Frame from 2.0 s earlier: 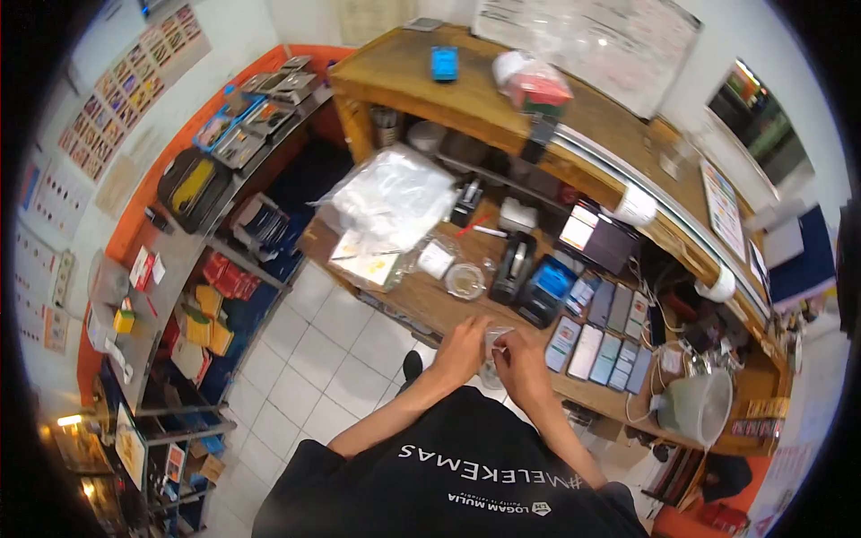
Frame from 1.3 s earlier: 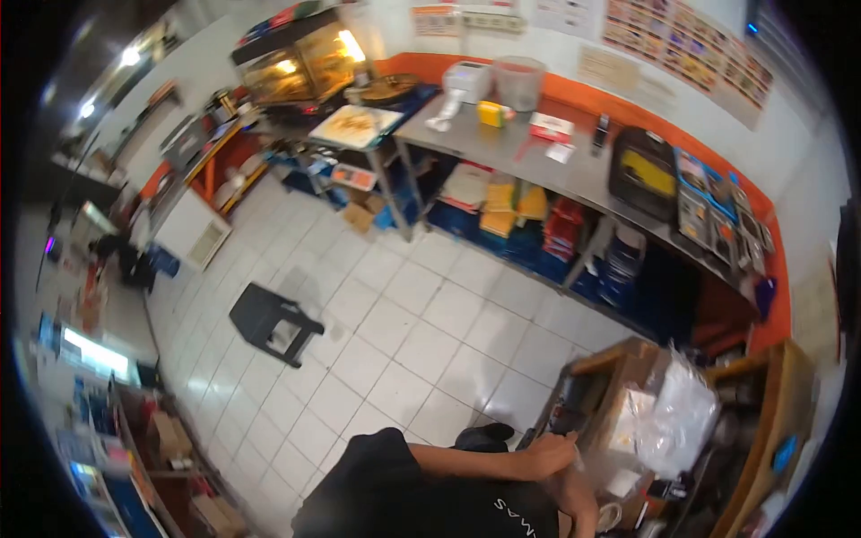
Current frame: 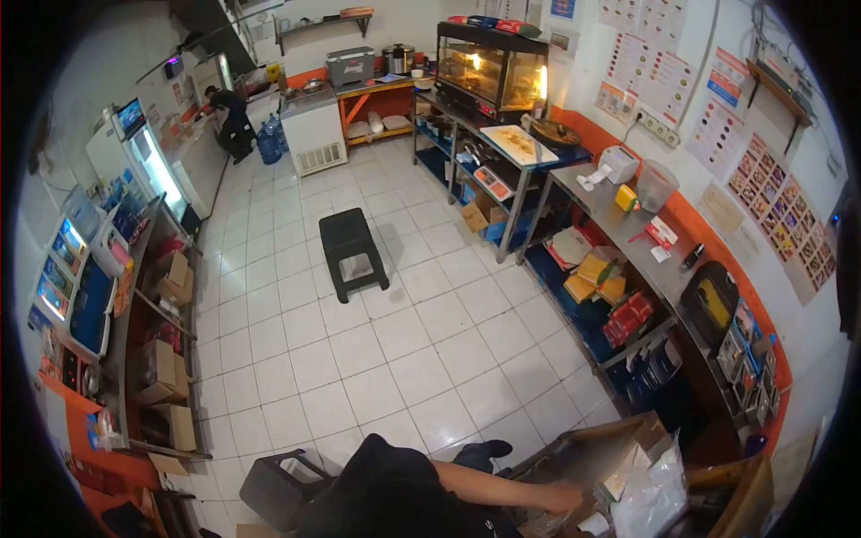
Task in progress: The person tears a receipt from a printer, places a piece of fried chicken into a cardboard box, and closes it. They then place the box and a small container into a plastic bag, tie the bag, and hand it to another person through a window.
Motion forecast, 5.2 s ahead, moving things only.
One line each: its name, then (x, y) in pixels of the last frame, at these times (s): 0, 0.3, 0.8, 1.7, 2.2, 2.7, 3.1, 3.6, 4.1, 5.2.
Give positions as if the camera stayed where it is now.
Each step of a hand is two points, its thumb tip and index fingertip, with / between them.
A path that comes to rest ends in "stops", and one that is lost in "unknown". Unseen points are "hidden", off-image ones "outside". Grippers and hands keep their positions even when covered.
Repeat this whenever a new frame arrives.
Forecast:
small round clear container: hidden hidden (573, 531) (592, 513) (629, 495) (619, 489) (609, 512) (605, 529) outside (590, 526)
small clear plastic bag: (545, 522) hidden hidden (589, 508) (630, 484) (626, 481) (619, 503) (633, 536) outside (598, 536)
left hand: (559, 509)/(564, 504) outside (555, 522)/(582, 523) (606, 473)/(601, 479) (636, 467)/(641, 470) (624, 455)/(636, 473) (628, 472)/(634, 485) (634, 508)/(631, 531) outside (621, 519)/(615, 521)
right hand: outside/(617, 530) outside outside/(612, 537) (576, 532)/(621, 520) (609, 491)/(655, 479) (614, 508)/(640, 491) (615, 519)/(639, 505) outside outside outside

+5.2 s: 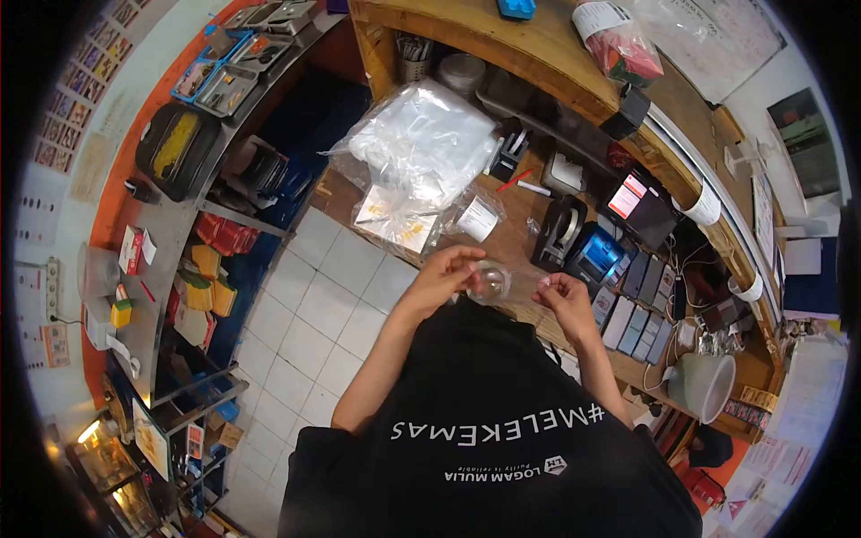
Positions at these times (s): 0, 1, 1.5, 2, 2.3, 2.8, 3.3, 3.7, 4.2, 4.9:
small round clear container: (490, 281) (513, 253) (502, 267) (507, 272) (507, 271) (509, 274) (512, 271) (514, 270) (496, 267) (510, 261)
small clear plastic bag: (507, 284) (516, 245) (504, 259) (509, 265) (510, 265) (512, 270) (514, 266) (514, 266) (498, 267) (511, 261)
left hand: (479, 272)/(480, 266) (505, 242)/(502, 208) (499, 232)/(507, 234) (512, 234)/(519, 254) (511, 246)/(512, 248) (524, 255)/(519, 256) (516, 252)/(520, 236) (518, 261)/(524, 247) (466, 250)/(466, 244) (502, 245)/(495, 245)
right hand: (540, 286)/(539, 287) (536, 256)/(540, 217) (519, 245)/(520, 224) (518, 249)/(520, 247) (520, 261)/(522, 251) (526, 252)/(521, 254) (525, 265)/(526, 262) (526, 265)/(529, 262) (535, 284)/(535, 281) (538, 257)/(535, 254)

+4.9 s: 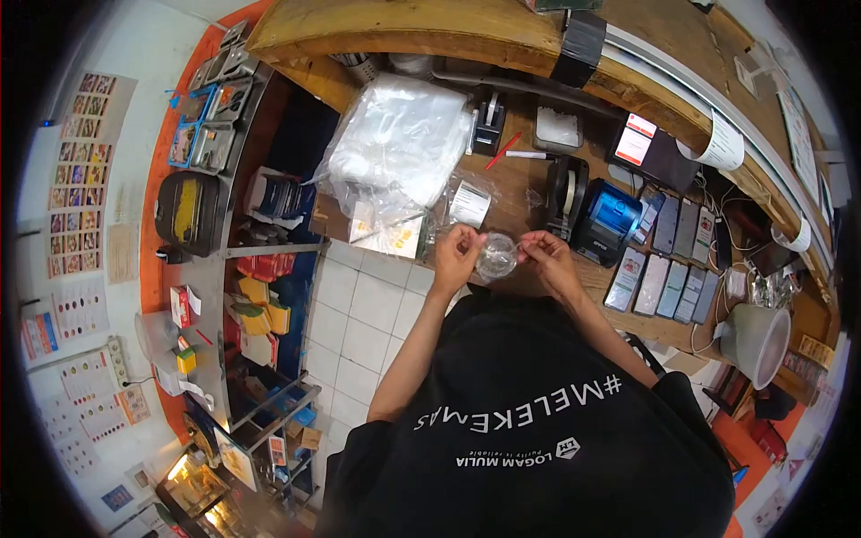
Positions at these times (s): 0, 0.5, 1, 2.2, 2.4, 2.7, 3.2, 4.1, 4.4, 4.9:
small round clear container: (495, 256) (492, 260) (406, 263) hidden hidden hidden (367, 187) hidden hidden hidden
small clear plastic bag: (496, 254) (491, 258) (406, 262) hidden hidden hidden (368, 186) hidden hidden hidden
clear plastic carrier bag: (386, 223) (386, 223) (386, 223) (393, 214) (395, 215) (394, 214) (390, 211) (362, 208) (360, 212) (371, 216)
left hand: (484, 239)/(476, 241) (480, 239)/(479, 230) (374, 266)/(368, 234) (344, 179)/(354, 168) (346, 172)/(357, 165) (342, 170)/(352, 156) (345, 185)/(355, 148) (318, 180)/(321, 169) (316, 180)/(316, 171) (327, 185)/(326, 178)
right hand: (525, 244)/(523, 241) (517, 262)/(506, 229) (415, 276)/(395, 238) (541, 134)/(544, 128) (571, 134)/(577, 125) (581, 134)/(590, 132) (375, 170)/(379, 172) (332, 190)/(333, 188) (339, 189)/(338, 184) (342, 187)/(344, 182)

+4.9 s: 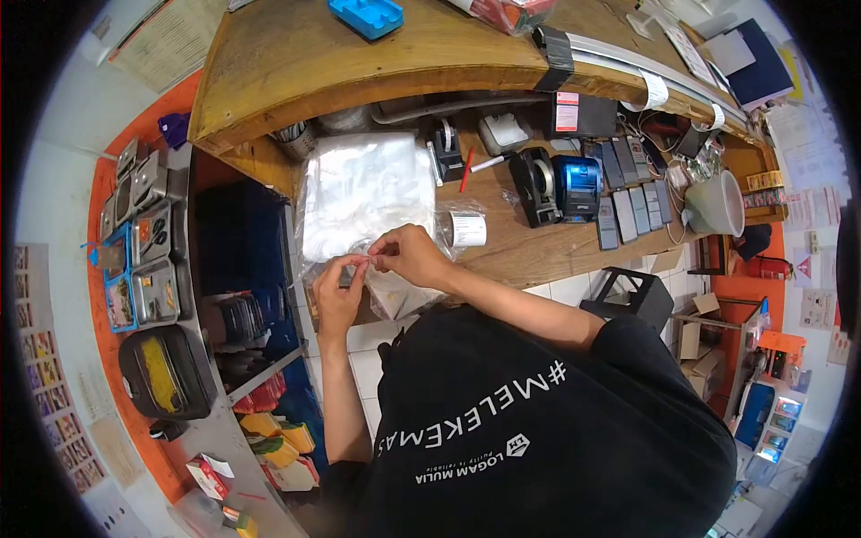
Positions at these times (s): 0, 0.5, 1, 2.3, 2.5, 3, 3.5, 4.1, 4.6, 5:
white order receipt with bold print: (654, 91) (654, 91) (654, 91) (654, 91) (654, 91) (653, 93) (584, 212) (550, 252) (565, 257) (552, 263)
left hand: (363, 265)/(358, 258) (361, 265)/(357, 259) (356, 265)/(353, 257) (351, 275)/(342, 257) (359, 282)/(340, 261) (370, 274)/(342, 257) (590, 219)/(580, 206) (557, 242)/(551, 234) (565, 235)/(567, 233) (539, 243)/(539, 244)
right hand: (376, 261)/(374, 255) (379, 260)/(373, 254) (375, 258)/(369, 251) (378, 262)/(373, 257) (407, 246)/(402, 239) (664, 104)/(670, 105) (591, 228)/(587, 224) (558, 208)/(554, 209) (573, 282)/(572, 285) (574, 279)/(575, 283)

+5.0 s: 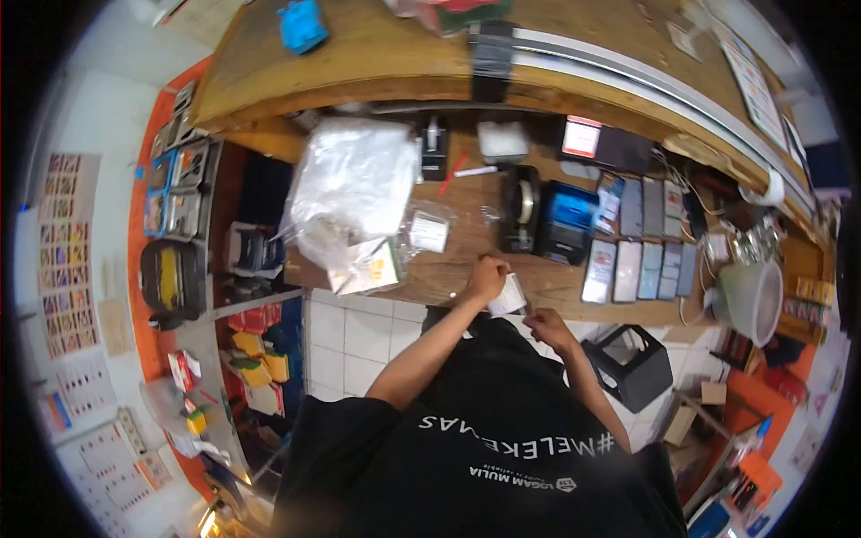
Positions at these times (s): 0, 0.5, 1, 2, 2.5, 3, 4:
small round clear container: (323, 239) (323, 239) (328, 233) outside outside outside hidden
small clear plastic bag: (323, 238) (323, 238) (327, 231) outside outside outside hidden
white and orange cardboard food box: (365, 266) (365, 266) (358, 271) outside outside outside hidden
clear plastic carrier bag: (346, 254) (346, 254) (346, 244) outside outside outside hidden
white order receipt with bold print: (506, 296) (344, 294) (321, 297) hidden hidden hidden hidden
small white paper slip: (429, 231) (429, 231) (429, 231) (429, 231) (442, 237) (427, 265) hidden
left hand: (501, 270)/(503, 271) (337, 296)/(338, 292) (316, 281)/(313, 277) (396, 257)/(384, 238) (431, 252)/(428, 229) (412, 265)/(413, 254) (235, 403)/(247, 392)
right hand: (524, 321)/(524, 325) (391, 283)/(399, 281) (320, 265)/(327, 236) unknown

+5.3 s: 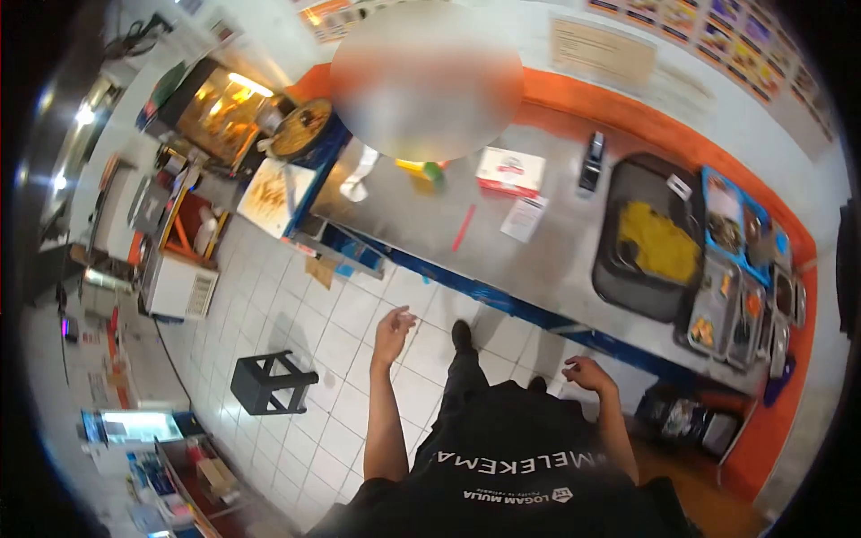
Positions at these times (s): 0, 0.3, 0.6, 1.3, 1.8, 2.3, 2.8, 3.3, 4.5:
long white printed receipt: (358, 175) (358, 175) (358, 175) (376, 166) (356, 145) (354, 136) (358, 131) (356, 133) (370, 140)
left hand: (412, 317)/(410, 307) (339, 208)/(334, 205) (354, 146)/(343, 141) (373, 136)/(370, 133) (346, 113)/(350, 116) (322, 130)/(332, 120) (322, 136)/(330, 131) (324, 127)/(330, 123) (308, 130)/(307, 130)
right hand: (569, 373)/(572, 365) (507, 302)/(511, 299) (407, 231)/(416, 231) (376, 184)/(386, 186) (337, 145)/(350, 135) (336, 105)/(336, 108) (342, 96)/(343, 98) (340, 101)/(341, 104) (340, 113)/(345, 110)

